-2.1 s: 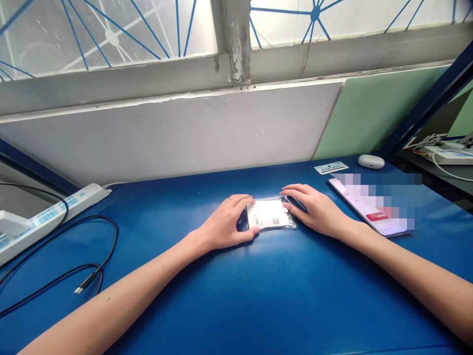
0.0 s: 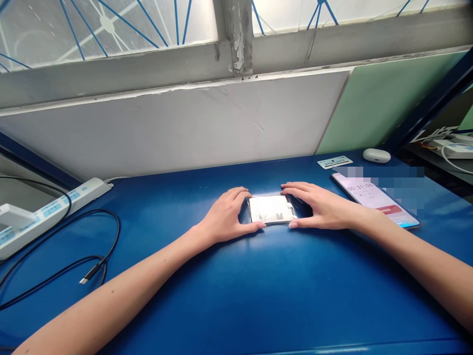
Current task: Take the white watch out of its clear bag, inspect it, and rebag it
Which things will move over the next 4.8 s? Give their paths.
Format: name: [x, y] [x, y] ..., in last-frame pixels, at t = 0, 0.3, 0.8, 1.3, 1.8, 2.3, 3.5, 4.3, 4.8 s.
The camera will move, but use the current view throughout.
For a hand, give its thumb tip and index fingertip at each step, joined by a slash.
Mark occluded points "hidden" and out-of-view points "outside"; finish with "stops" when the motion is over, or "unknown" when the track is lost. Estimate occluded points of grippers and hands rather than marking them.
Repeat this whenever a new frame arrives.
right hand: [292, 227]/[280, 193] [291, 226]/[279, 194] [291, 227]/[279, 194] [282, 216]/[276, 196] [287, 207]/[276, 198] [286, 206]/[274, 198] [294, 205]/[273, 198] [288, 204]/[280, 205] [288, 207]/[281, 209]

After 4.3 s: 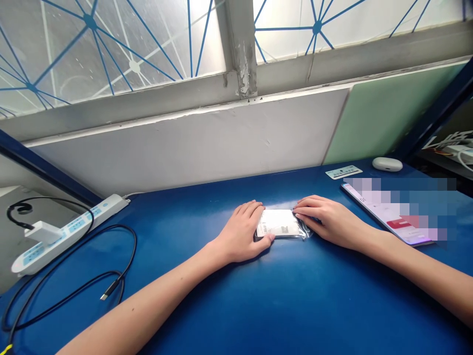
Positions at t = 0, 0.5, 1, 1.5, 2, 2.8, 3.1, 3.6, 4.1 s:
right hand: [300, 217]/[292, 218] [300, 220]/[293, 221] [300, 220]/[294, 224] [299, 224]/[294, 225] [298, 225]/[292, 225] stops

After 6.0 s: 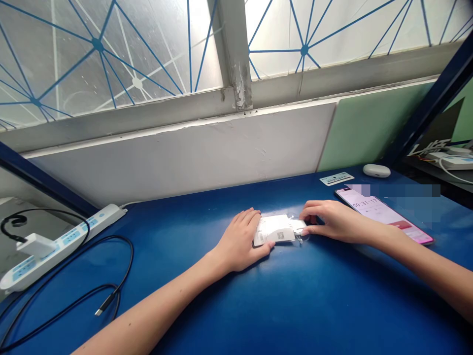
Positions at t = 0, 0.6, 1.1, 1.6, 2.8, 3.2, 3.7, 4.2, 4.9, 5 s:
clear plastic bag with white label: [278, 229] [277, 230] [277, 231] [278, 229] [278, 232] [278, 233] [260, 226] stops
white wristwatch: [299, 226] [300, 227] [304, 228] [296, 221] [289, 213] [287, 219] [290, 232] [281, 191] [272, 203] [271, 204]
left hand: [273, 245]/[264, 219] [275, 247]/[265, 221] [274, 248]/[266, 222] [274, 243]/[266, 220] [273, 248]/[267, 218] [270, 234]/[266, 202] [277, 236]/[282, 232] [276, 222]/[282, 235] [284, 214]/[294, 233] [281, 213]/[292, 231]
right hand: [301, 230]/[302, 225] [297, 237]/[291, 223] [304, 237]/[298, 227] [306, 221]/[294, 221] [301, 215]/[290, 208] [297, 223]/[287, 217] [297, 237]/[288, 231] [275, 196]/[273, 204] [268, 181]/[246, 188] [267, 182]/[247, 188]

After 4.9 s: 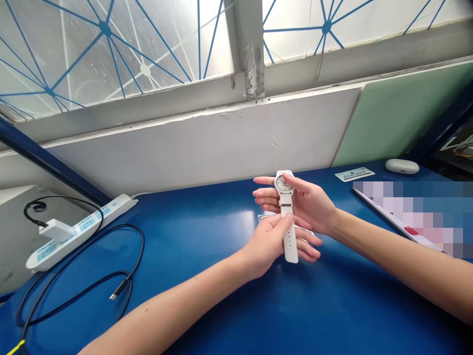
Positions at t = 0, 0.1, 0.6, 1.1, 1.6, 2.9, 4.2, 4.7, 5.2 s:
white wristwatch: [285, 197] [284, 199] [284, 202] [285, 200] [285, 201] [283, 200] [285, 204] [287, 191] [282, 186]
left hand: [299, 210]/[309, 230] [296, 208]/[306, 228] [301, 216]/[317, 233] [297, 215]/[310, 232] [300, 219]/[316, 234] [297, 215]/[306, 222] [306, 236]/[312, 236] [289, 222]/[301, 228] [272, 213]/[297, 214]
right hand: [281, 174]/[258, 181] [280, 175]/[259, 181] [277, 179]/[257, 183] [276, 177]/[260, 183] [279, 174]/[259, 182] [276, 176]/[269, 181] [274, 188]/[259, 193] [287, 173]/[270, 175] [277, 173]/[275, 179]

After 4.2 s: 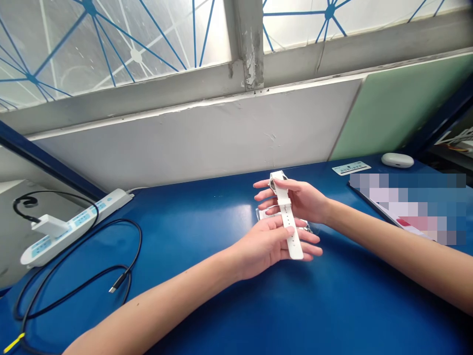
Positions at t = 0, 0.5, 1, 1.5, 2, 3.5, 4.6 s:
white wristwatch: [282, 197] [284, 184] [280, 179] [272, 189] [274, 197] stops
left hand: [303, 228]/[308, 228] [286, 214]/[298, 220] [269, 205]/[295, 207] [286, 207]/[289, 208] [294, 211]/[303, 220] [285, 207]/[297, 218] [266, 204]/[271, 198]
right hand: [271, 181]/[256, 186] [285, 166]/[268, 169] [275, 166]/[273, 172] [267, 180]/[264, 189] [268, 178]/[259, 191] [284, 158]/[255, 179] [288, 205]/[272, 192]

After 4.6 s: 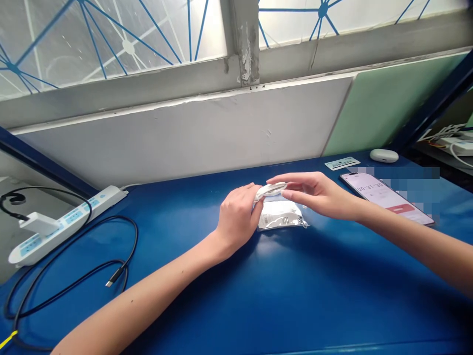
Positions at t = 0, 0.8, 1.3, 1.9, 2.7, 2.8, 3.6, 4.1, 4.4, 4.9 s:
white wristwatch: [270, 190] [290, 212] [298, 205] [293, 211] hidden hidden hidden hidden hidden hidden
left hand: [262, 198]/[266, 192] [287, 228]/[288, 205] [269, 228]/[274, 208] [272, 227]/[276, 205] [278, 228]/[276, 205] [279, 228]/[277, 205] [280, 228]/[279, 206] stops
right hand: [282, 197]/[267, 185] [308, 215]/[294, 205] [317, 208]/[303, 202] [304, 217]/[292, 214] [304, 218]/[292, 213] [302, 222]/[290, 214] [304, 213]/[298, 215] [300, 230]/[284, 213] [300, 228]/[284, 215] [298, 228]/[278, 210]

